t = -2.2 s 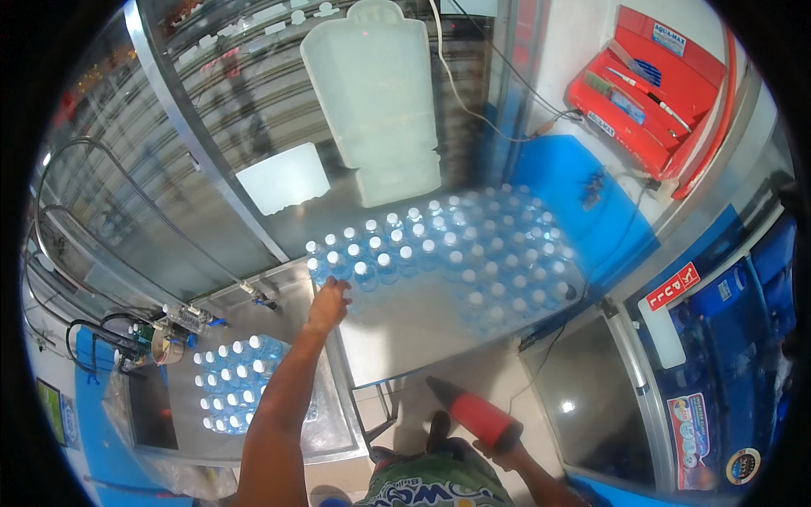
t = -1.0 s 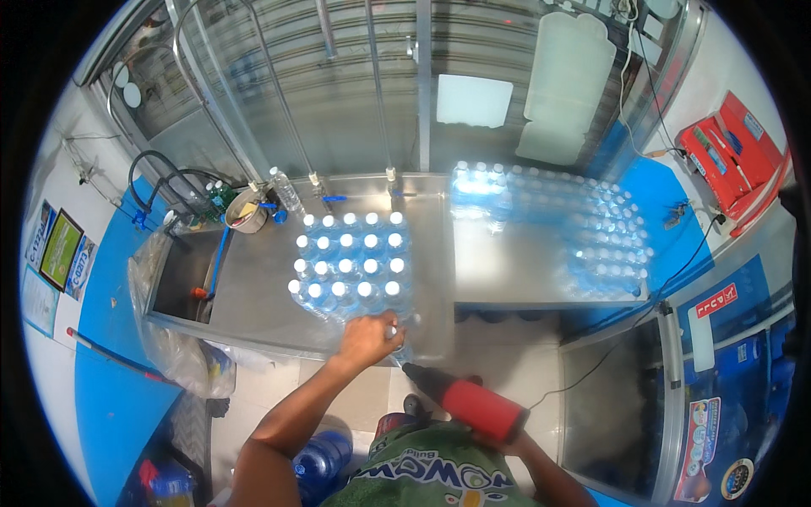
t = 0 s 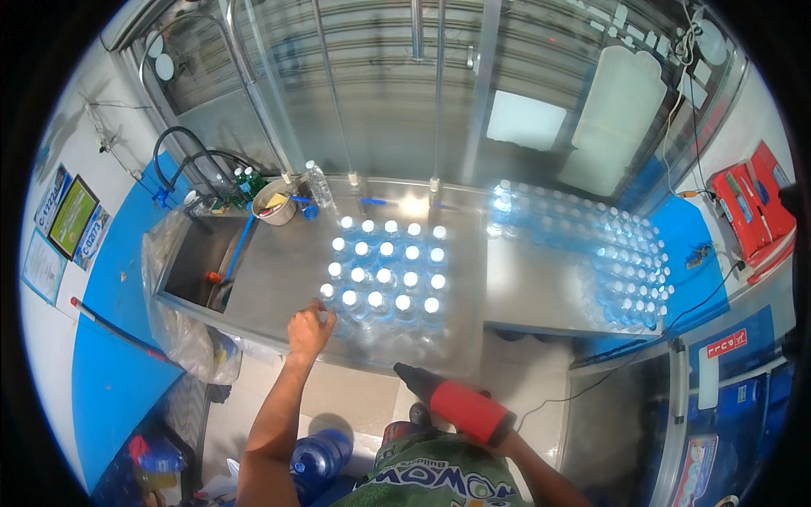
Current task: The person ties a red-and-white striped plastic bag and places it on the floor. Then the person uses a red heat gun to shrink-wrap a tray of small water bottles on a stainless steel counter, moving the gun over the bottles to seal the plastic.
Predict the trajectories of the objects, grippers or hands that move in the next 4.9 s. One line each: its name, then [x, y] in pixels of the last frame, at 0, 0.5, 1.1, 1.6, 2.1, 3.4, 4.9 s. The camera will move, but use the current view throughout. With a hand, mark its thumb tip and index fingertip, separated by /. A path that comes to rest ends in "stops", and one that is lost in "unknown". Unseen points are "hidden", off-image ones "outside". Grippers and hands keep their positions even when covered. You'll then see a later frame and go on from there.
red heat gun: [464, 407] [500, 408] [589, 415] [583, 392] [529, 415] [486, 403] [596, 394]
small white-capped water bottle: hidden hidden [603, 292] [551, 315] [468, 349] [351, 334] [350, 328]
left hand: [334, 313]/[322, 311] [387, 295]/[365, 279] [594, 297]/[606, 290] [538, 313]/[545, 300] [471, 341]/[460, 326] [365, 322]/[348, 314] [561, 322]/[570, 314]
right hand: [461, 439]/[458, 424] [495, 440]/[496, 420] [575, 439]/[574, 430] [573, 421]/[573, 414] [522, 447]/[520, 429] [485, 436]/[482, 425] [581, 421]/[579, 417]

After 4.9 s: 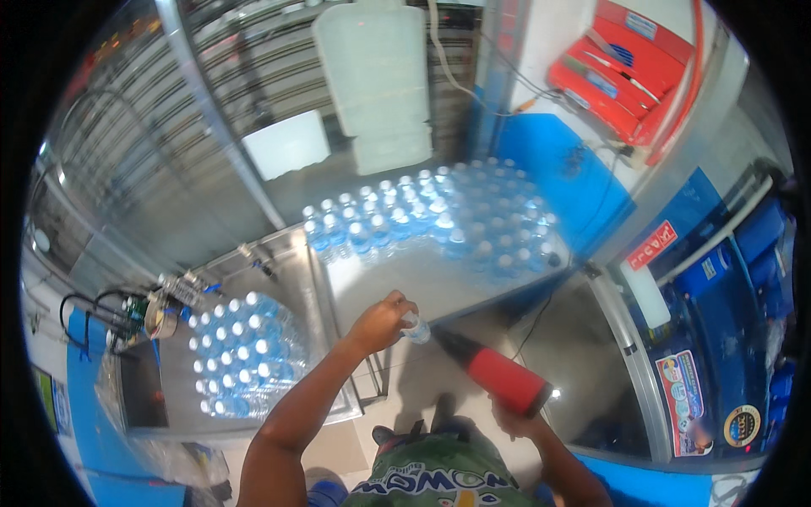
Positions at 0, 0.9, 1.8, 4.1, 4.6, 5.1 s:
red heat gun: [499, 374] [399, 436] [396, 428] [394, 434] [389, 430] [433, 408]
small white-capped water bottle: [414, 327] [283, 416] [240, 411] [242, 403] stops
small white-capped water bottle: hidden hidden hidden [293, 419] [271, 403] [260, 399]
left hand: [408, 325]/[414, 313] [288, 399]/[276, 394] [252, 394]/[233, 387] [294, 406]/[282, 403] [275, 388]/[262, 389] [339, 331]/[322, 313]
right hand: [492, 409]/[491, 403] [407, 470]/[403, 457] [407, 462]/[397, 444] [408, 464]/[399, 455] [399, 460]/[391, 446] [438, 441]/[433, 417]

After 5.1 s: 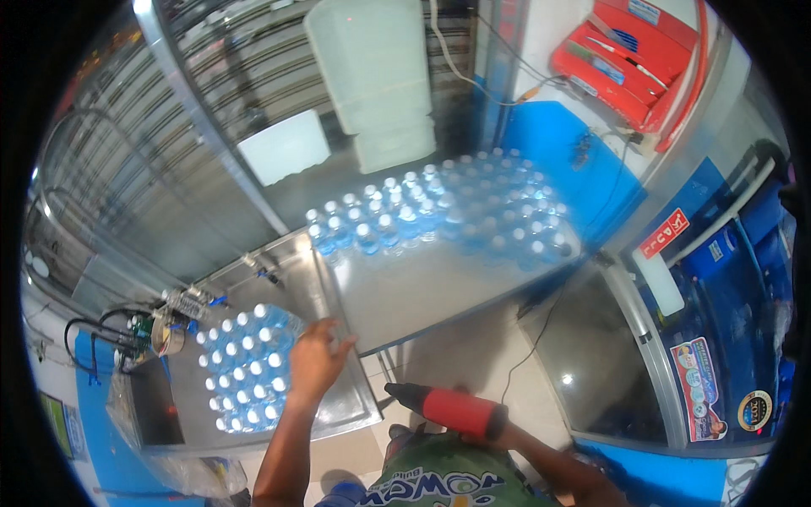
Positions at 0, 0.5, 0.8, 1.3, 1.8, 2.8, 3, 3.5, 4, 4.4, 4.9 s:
red heat gun: [454, 409] [529, 377] [531, 353] [476, 397] [424, 443] [451, 401] [450, 372] [410, 307] [403, 287] stops
small white-capped water bottle: hidden [464, 241] [445, 280] [383, 354] [334, 409] [299, 405] [293, 407] [300, 410] stops
left hand: [354, 339]/[335, 321] [462, 249]/[470, 237] [439, 281]/[443, 270] [376, 350]/[370, 339] [332, 392]/[318, 391] [309, 400]/[289, 396] [306, 403]/[282, 396] [357, 451]/[330, 447] [388, 483]/[370, 480] [369, 489]/[353, 484] [362, 493]/[348, 488]
right hand: [461, 442]/[454, 418] [516, 417]/[515, 405] [517, 388]/[518, 388] [479, 426]/[480, 421] [441, 465]/[435, 450] [464, 423]/[466, 401] [461, 396]/[466, 374] [403, 340]/[420, 321] [396, 310]/[416, 301] [403, 310]/[419, 304] [404, 314]/[422, 301]

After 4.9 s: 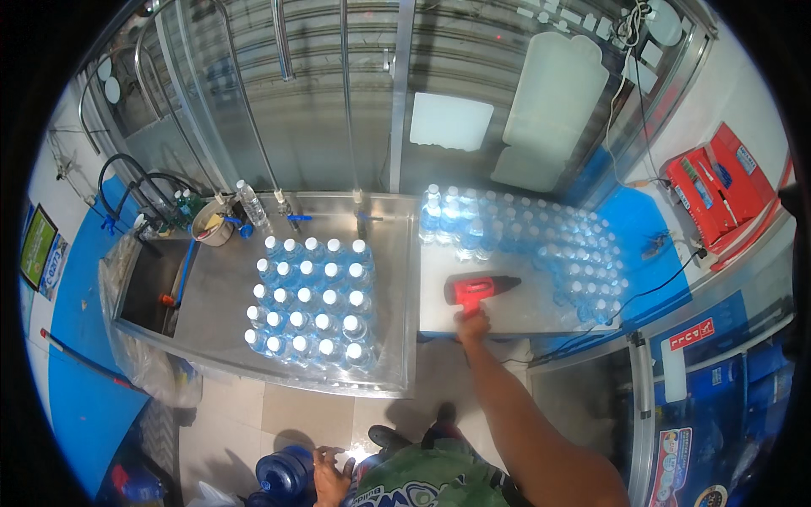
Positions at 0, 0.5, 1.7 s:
left hand: [354, 463]/[342, 453] [363, 499]/[359, 494] outside/[366, 504]
right hand: [458, 314]/[477, 310] [458, 448]/[456, 441] [439, 456]/[433, 455]

